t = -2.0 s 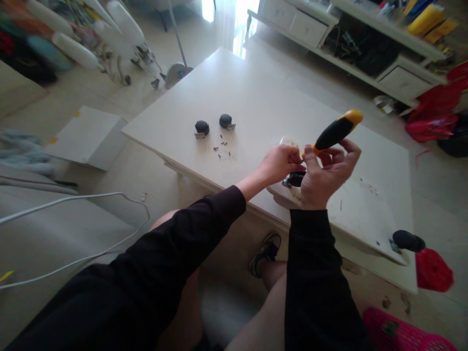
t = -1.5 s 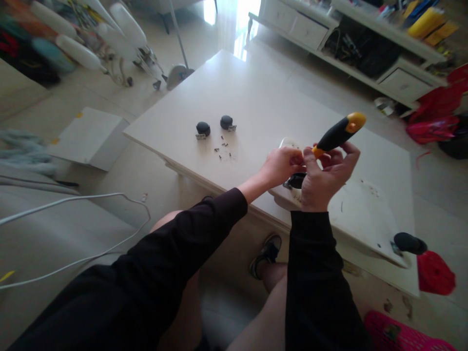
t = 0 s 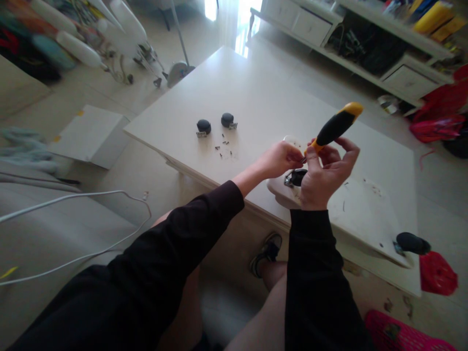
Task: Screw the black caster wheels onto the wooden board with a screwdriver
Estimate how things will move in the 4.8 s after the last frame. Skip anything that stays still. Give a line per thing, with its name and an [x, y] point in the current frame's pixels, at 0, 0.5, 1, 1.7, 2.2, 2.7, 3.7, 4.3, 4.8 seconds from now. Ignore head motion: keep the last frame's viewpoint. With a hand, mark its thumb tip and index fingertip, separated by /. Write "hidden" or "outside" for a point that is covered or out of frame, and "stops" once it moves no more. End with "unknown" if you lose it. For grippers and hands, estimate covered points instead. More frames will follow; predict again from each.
black and yellow screwdriver: [331, 131] [327, 130] [328, 131] [377, 139] [401, 147] [388, 153] [304, 166] [305, 168] [314, 165]
left hand: [304, 166]/[304, 168] [305, 165]/[304, 169] [306, 166]/[304, 168] [282, 176]/[289, 177] [281, 176]/[288, 176] [283, 175]/[286, 177] [284, 176]/[285, 177] [284, 176]/[285, 177] [288, 170]/[287, 172]
right hand: [307, 148]/[332, 140] [306, 149]/[331, 139] [308, 148]/[336, 139] [342, 156]/[384, 145] [364, 160]/[412, 152] [359, 163]/[391, 161] [295, 171]/[309, 158] [294, 177]/[312, 157] [298, 173]/[320, 157]

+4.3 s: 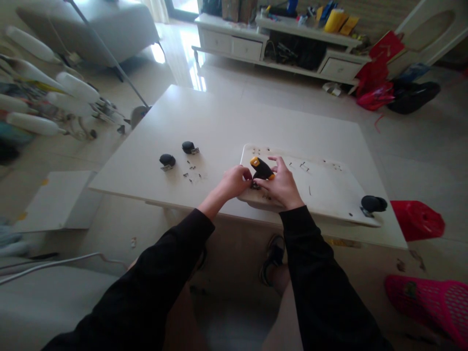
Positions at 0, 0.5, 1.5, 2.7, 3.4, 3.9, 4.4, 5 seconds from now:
black and yellow screwdriver: [263, 170] [268, 165] [262, 173] [244, 179] [253, 170] [260, 166] [263, 165] [231, 194]
black caster wheel: [256, 182] [256, 182] hidden [245, 168] [219, 170] [221, 166] [216, 156] [211, 144]
left hand: [250, 181]/[251, 182] [250, 176]/[250, 177] [194, 170]/[196, 166] [243, 178]/[243, 169] [226, 175]/[217, 170] [225, 171]/[218, 167] unknown
right hand: [255, 180]/[266, 158] [256, 177]/[271, 156] [258, 180]/[268, 157] [242, 178]/[247, 159] [252, 172]/[256, 155] [258, 170]/[261, 155] [263, 173]/[264, 157] [237, 200]/[233, 191]

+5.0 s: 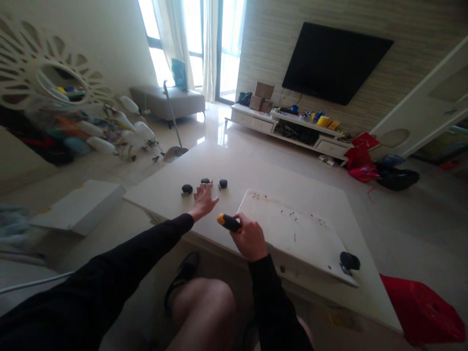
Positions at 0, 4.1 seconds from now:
black and yellow screwdriver: [230, 223] outside
left hand: [217, 197]/[212, 186] [2, 118]/[73, 121]
right hand: [234, 229]/[232, 221] outside

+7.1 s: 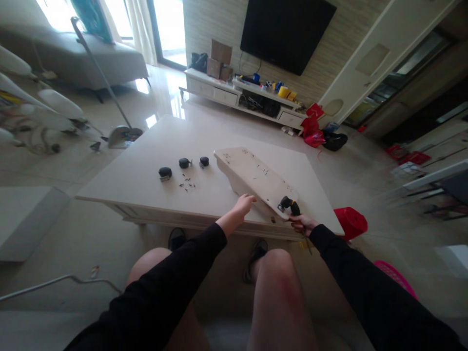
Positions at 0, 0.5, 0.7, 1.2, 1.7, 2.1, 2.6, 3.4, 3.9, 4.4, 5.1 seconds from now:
black and yellow screwdriver: [297, 214] [297, 210] [291, 207] [293, 215] [291, 206] [296, 174] [272, 174] [269, 177] [267, 177] [266, 176] [264, 173]
white wooden board: [257, 180] [252, 177] [249, 178] [262, 178] [263, 177] [259, 177] [255, 172] stops
left hand: [257, 199]/[254, 197] [260, 204]/[255, 190] [260, 204]/[256, 190] [256, 198]/[252, 185] [253, 204]/[251, 204] [240, 195]/[239, 198] [235, 194]/[235, 196] [236, 194]/[235, 196] [237, 194]/[236, 196] [236, 194]/[235, 195] [244, 187]/[249, 182]
right hand: [285, 213]/[285, 218] [287, 202]/[284, 206] [284, 198]/[280, 201] [283, 208]/[279, 211] [286, 202]/[285, 207] [291, 172]/[288, 171] [265, 173]/[275, 174] [262, 175]/[273, 177] [258, 176]/[270, 176] [258, 176]/[267, 171] [259, 178]/[270, 169]

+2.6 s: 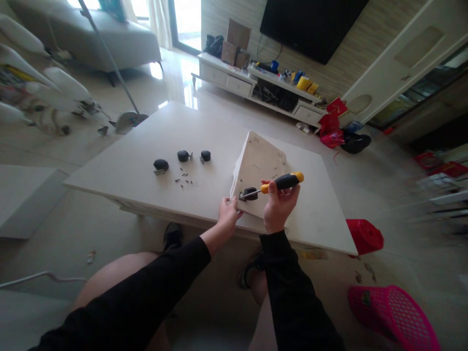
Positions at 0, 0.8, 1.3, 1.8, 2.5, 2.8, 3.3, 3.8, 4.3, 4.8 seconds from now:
black and yellow screwdriver: [280, 183] [276, 186] [273, 186] [272, 183] [270, 179] [269, 180] [271, 183] [267, 176] stops
left hand: [235, 197]/[235, 201] [236, 198]/[235, 201] [237, 198]/[235, 200] [237, 198]/[235, 200] [245, 193]/[251, 187] [251, 193]/[256, 193] [255, 195]/[257, 196] [255, 194]/[253, 193] stops
right hand: [271, 181]/[284, 183] [267, 183]/[281, 185] [263, 184]/[277, 184] [262, 183]/[275, 177] [263, 186]/[278, 175] [261, 187]/[277, 177] [256, 182]/[272, 173] [255, 182]/[271, 176] stops

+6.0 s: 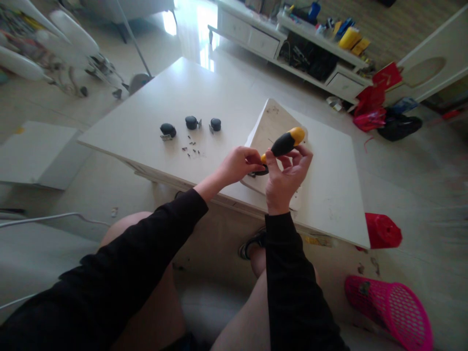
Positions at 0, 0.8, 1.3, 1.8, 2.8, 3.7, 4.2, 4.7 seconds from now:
black and yellow screwdriver: [282, 145] [281, 143] [281, 144] [278, 147] [309, 147] [330, 149] [327, 150] [311, 156]
left hand: [264, 168]/[260, 167] [264, 167]/[264, 168] [264, 169]/[264, 170] [265, 168]/[262, 170] [246, 172]/[251, 168] [195, 155]/[189, 152] [219, 149]/[219, 148] [241, 173]/[245, 171]
right hand: [267, 151]/[291, 146] [269, 153]/[292, 146] [267, 153]/[290, 145] [265, 154]/[288, 146] [299, 154]/[317, 150] [323, 152]/[334, 155] [320, 149]/[334, 151] [297, 158]/[319, 156]

